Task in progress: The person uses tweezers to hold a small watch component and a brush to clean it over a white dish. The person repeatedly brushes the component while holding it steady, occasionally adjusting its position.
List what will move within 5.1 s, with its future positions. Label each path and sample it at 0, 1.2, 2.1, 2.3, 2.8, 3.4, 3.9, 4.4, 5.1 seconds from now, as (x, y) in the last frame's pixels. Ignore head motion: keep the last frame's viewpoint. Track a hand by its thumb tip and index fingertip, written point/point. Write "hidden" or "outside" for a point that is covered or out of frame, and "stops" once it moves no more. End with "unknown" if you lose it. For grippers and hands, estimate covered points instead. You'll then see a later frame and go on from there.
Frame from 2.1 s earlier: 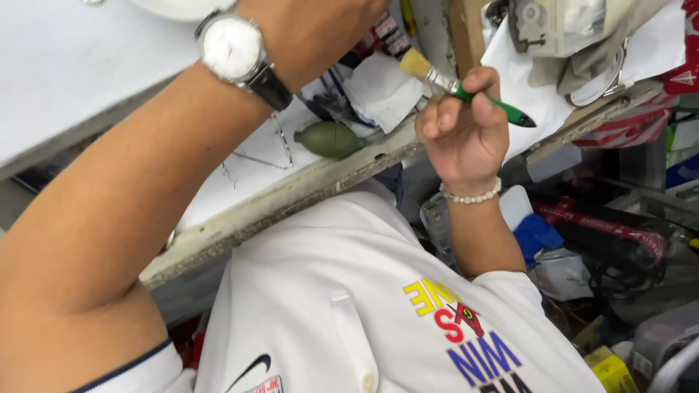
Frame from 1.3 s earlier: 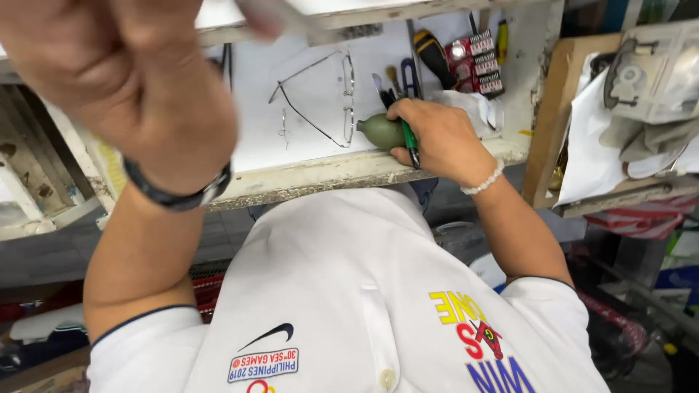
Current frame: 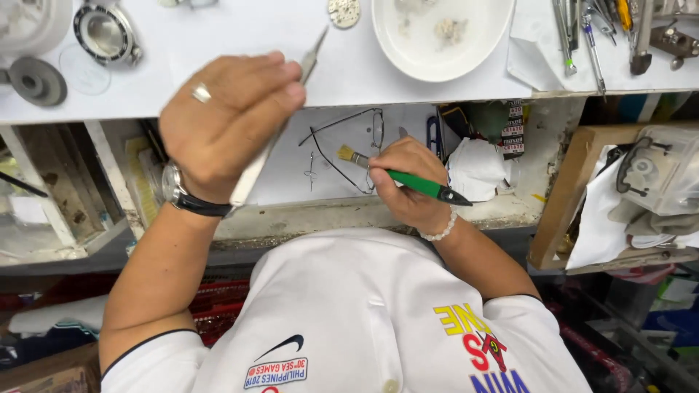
green-handled brush: (404, 178) (512, 74) (583, 42) (576, 33) (526, 96) (564, 31) (574, 23) (577, 17) (574, 25)
metal tweezers: (280, 122) (326, 126) (270, 74) (282, 93) (210, 78) (237, 59) (244, 71) (261, 61) (272, 54)
round perforated watch movement plate: (343, 11) (415, 33) (357, 59) stops
left hand: (294, 88)/(290, 82) (356, 94)/(362, 105) (331, 68)/(322, 50) (331, 77)/(318, 57) (270, 63)/(257, 43) (288, 49)/(274, 31) (301, 59)/(286, 45) (310, 48)/(300, 45) (320, 42)/(313, 44)
right hand: (379, 166)/(377, 161) (500, 18)/(493, 7) (561, 24)/(559, 3) (545, 21)/outside (510, 89)/(517, 39) (530, 23)/outside (538, 24)/outside (543, 20)/outside (542, 30)/outside

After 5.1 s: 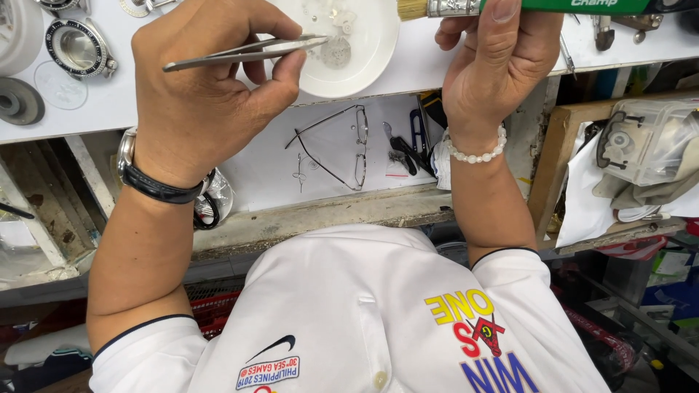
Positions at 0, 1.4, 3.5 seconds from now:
green-handled brush: (535, 4) (376, 23) (453, 23)
round perforated watch movement plate: (335, 51) (323, 60) hidden
right hand: (506, 11)/outside (337, 37)/(357, 32) (386, 23)/(390, 18)

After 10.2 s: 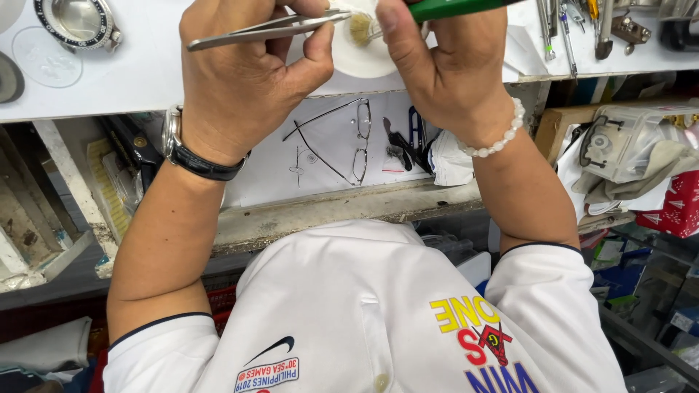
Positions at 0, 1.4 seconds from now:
green-handled brush: (437, 9) (456, 1)

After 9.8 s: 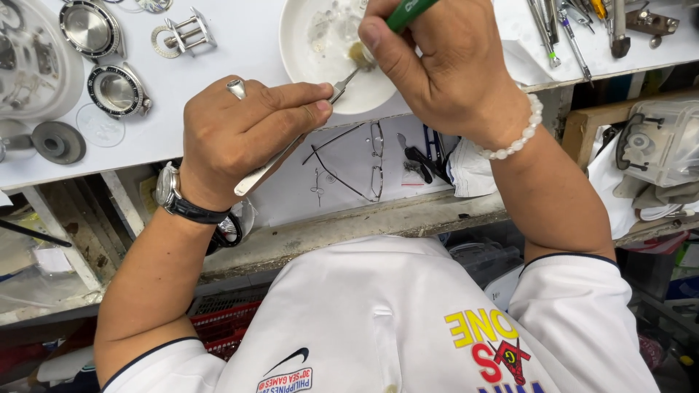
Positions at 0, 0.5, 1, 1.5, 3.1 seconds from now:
green-handled brush: (404, 13) (408, 8) (414, 4) (420, 2) (414, 13)

